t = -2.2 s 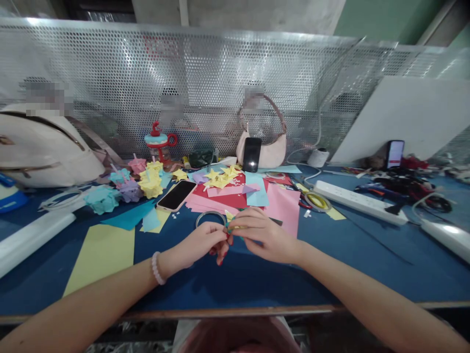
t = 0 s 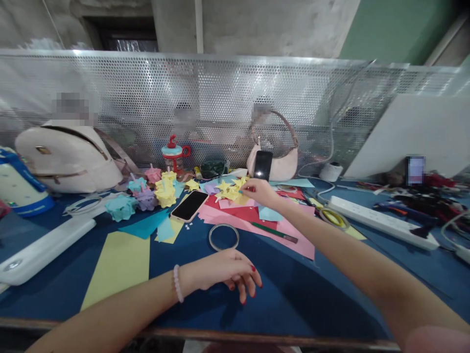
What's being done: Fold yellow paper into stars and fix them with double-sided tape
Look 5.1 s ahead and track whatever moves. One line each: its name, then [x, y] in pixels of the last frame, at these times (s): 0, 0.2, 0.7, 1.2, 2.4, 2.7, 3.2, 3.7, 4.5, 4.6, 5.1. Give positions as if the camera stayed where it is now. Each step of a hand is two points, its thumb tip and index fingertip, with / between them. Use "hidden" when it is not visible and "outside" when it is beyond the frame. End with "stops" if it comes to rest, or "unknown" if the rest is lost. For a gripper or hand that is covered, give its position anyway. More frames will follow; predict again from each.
yellow paper star: [192, 184] [192, 184] [189, 185] hidden [211, 211] stops
yellow paper star: hidden hidden hidden hidden [222, 202] [228, 213] [233, 212] stops
left hand: [254, 275]/[259, 290] [253, 280]/[257, 295] [239, 286]/[253, 302] [242, 285]/[261, 300] [247, 287]/[258, 302] [245, 268]/[242, 268] [231, 250]/[233, 252] [241, 242]/[244, 246] [247, 242]/[252, 256] [247, 245]/[251, 259] [245, 243]/[240, 263]
right hand: [243, 189]/[240, 192] [239, 175]/[235, 176] [191, 189]/[190, 183] unknown

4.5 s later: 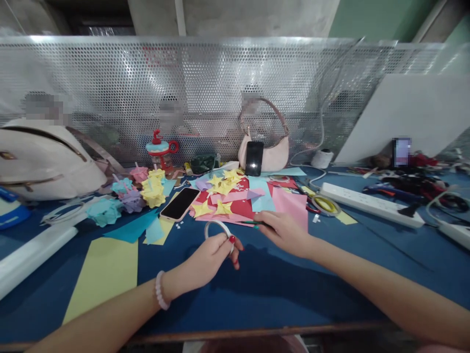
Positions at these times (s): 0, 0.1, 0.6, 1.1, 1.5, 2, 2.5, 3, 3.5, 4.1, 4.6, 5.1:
roll of double-sided tape: [218, 236] [220, 236] [222, 231] [221, 230] [219, 230] [217, 229] [214, 224] [223, 239] [226, 249] [226, 247] [226, 244] [228, 248]
green utility knife: [257, 224] [258, 227] [255, 231] [253, 233] [252, 232] [251, 235] stops
left hand: [236, 240]/[242, 253] [236, 242]/[241, 256] [234, 240]/[229, 262] [235, 242]/[227, 260] [233, 241]/[226, 259] [228, 242]/[225, 258] [226, 239]/[223, 257] [241, 251]/[242, 270] [247, 267]/[248, 284] [245, 266]/[244, 283] [238, 258]/[233, 278] [242, 268]/[230, 280]
right hand: [258, 224]/[251, 226] [258, 227]/[251, 228] [259, 232]/[252, 233] [258, 233]/[253, 233] [258, 233]/[252, 233] [258, 234]/[254, 235] [261, 230]/[257, 231] [251, 238]/[243, 236] [249, 253]/[248, 255] [250, 251]/[248, 254] [250, 241]/[250, 250] [255, 222]/[251, 219]

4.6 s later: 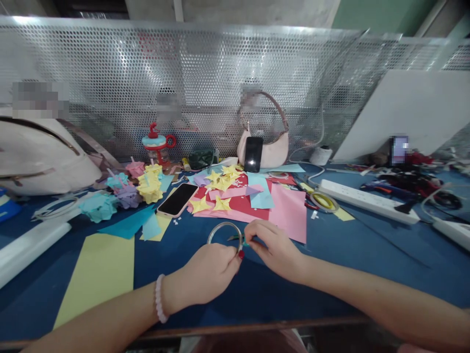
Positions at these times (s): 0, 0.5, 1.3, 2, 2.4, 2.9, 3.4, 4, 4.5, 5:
roll of double-sided tape: [225, 240] [227, 245] [224, 255] stops
yellow paper star: [222, 204] [222, 204] [220, 203] [211, 208] [212, 208] [218, 215] [211, 212] [205, 210] [206, 218] [210, 223]
left hand: [237, 254]/[231, 275] [240, 264]/[228, 276] [230, 242]/[223, 252] [207, 205]/[209, 215] [208, 206]/[209, 216] [212, 209]/[217, 216] [213, 204]/[214, 203] [207, 205]/[205, 200] [213, 216]/[214, 211] [216, 222]/[217, 218]
right hand: [250, 237]/[250, 246] [255, 218]/[250, 215] [221, 198]/[215, 186] [210, 200]/[196, 184] [212, 196]/[195, 182] [213, 203]/[199, 186] [213, 199]/[200, 179] [212, 195]/[203, 184] [218, 199]/[215, 204] [219, 208]/[216, 214]

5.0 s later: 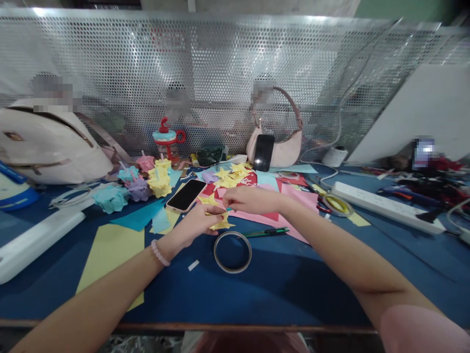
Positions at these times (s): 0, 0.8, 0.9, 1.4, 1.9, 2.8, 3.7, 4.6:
roll of double-sided tape: [233, 252] [233, 252] [233, 252] [233, 252] [233, 252] [233, 252] [244, 252] [234, 207]
green utility knife: [267, 232] [267, 232] [267, 232] [267, 232] [267, 232] [267, 232] [273, 223] [276, 208]
left hand: [227, 219]/[228, 215] [226, 219]/[228, 214] [225, 219]/[227, 213] [225, 214]/[225, 210] [227, 213]/[228, 209] [225, 216]/[219, 217] [248, 275]/[241, 273] [235, 218]/[239, 229]
right hand: [231, 205]/[227, 212] [233, 205]/[229, 213] [234, 206]/[228, 212] [230, 203]/[227, 210] [231, 201]/[228, 206] [234, 197]/[242, 208] [274, 221]/[274, 224] [270, 216]/[273, 217]

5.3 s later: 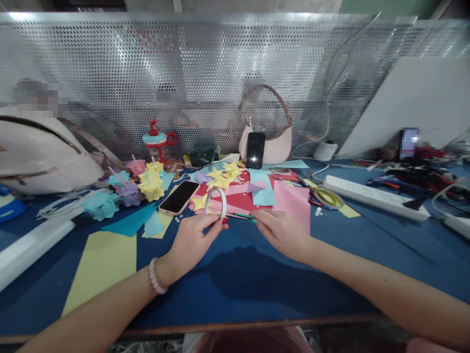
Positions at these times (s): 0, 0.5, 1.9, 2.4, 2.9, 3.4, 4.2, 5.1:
roll of double-sided tape: [216, 205] [214, 205] [222, 232] [222, 232] [230, 239] [232, 263] stops
green utility knife: [250, 218] [249, 218] [255, 207] stops
yellow paper star: [215, 217] [215, 217] [215, 217] [215, 217] [215, 217] [218, 214] [222, 211] [247, 240]
left hand: [222, 220]/[225, 229] [222, 221]/[222, 230] [240, 246]/[236, 247] [239, 245]/[237, 245] [236, 253]/[227, 263] [221, 223]/[220, 228] [210, 208]/[212, 207] [230, 228]/[235, 224]
right hand: [256, 220]/[249, 220] [256, 221]/[252, 223] [243, 238]/[243, 238] [243, 237]/[244, 236] [248, 236]/[250, 242] [253, 222]/[250, 223] [250, 224]/[243, 218] [242, 233]/[240, 195]

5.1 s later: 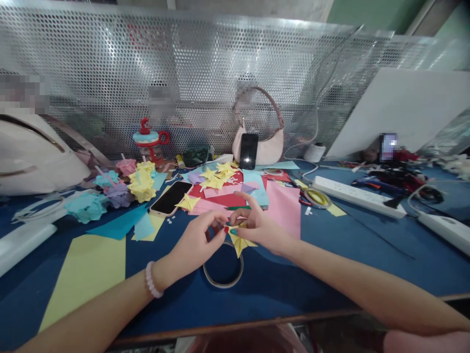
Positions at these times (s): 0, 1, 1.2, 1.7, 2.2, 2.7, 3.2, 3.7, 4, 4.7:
roll of double-sided tape: [223, 265] [223, 265] [223, 265] [223, 265] [223, 265] [223, 265] [223, 265] [224, 257] [229, 239] [215, 208]
green utility knife: [242, 208] [242, 208] [242, 208] [242, 208] [242, 208] [242, 208] [246, 207] [247, 202] [256, 199] [253, 198]
yellow paper star: [240, 240] [244, 243] [245, 246] [240, 246] [240, 238] [241, 237] [218, 217] stops
left hand: [223, 229]/[228, 224] [223, 239]/[226, 252] [223, 242]/[227, 255] [223, 243]/[227, 256] [224, 248]/[223, 259] [225, 243]/[228, 252] [205, 219]/[201, 226] [223, 275]/[219, 279] [225, 239]/[228, 246] [212, 212]/[211, 220]
right hand: [235, 234]/[233, 196] [239, 236]/[236, 239] [238, 237]/[235, 240] [239, 237]/[237, 242] [238, 243]/[238, 246] [237, 240]/[238, 231] [252, 212]/[246, 208] [254, 205]/[244, 202] [255, 197]/[247, 196] [253, 200]/[252, 208]

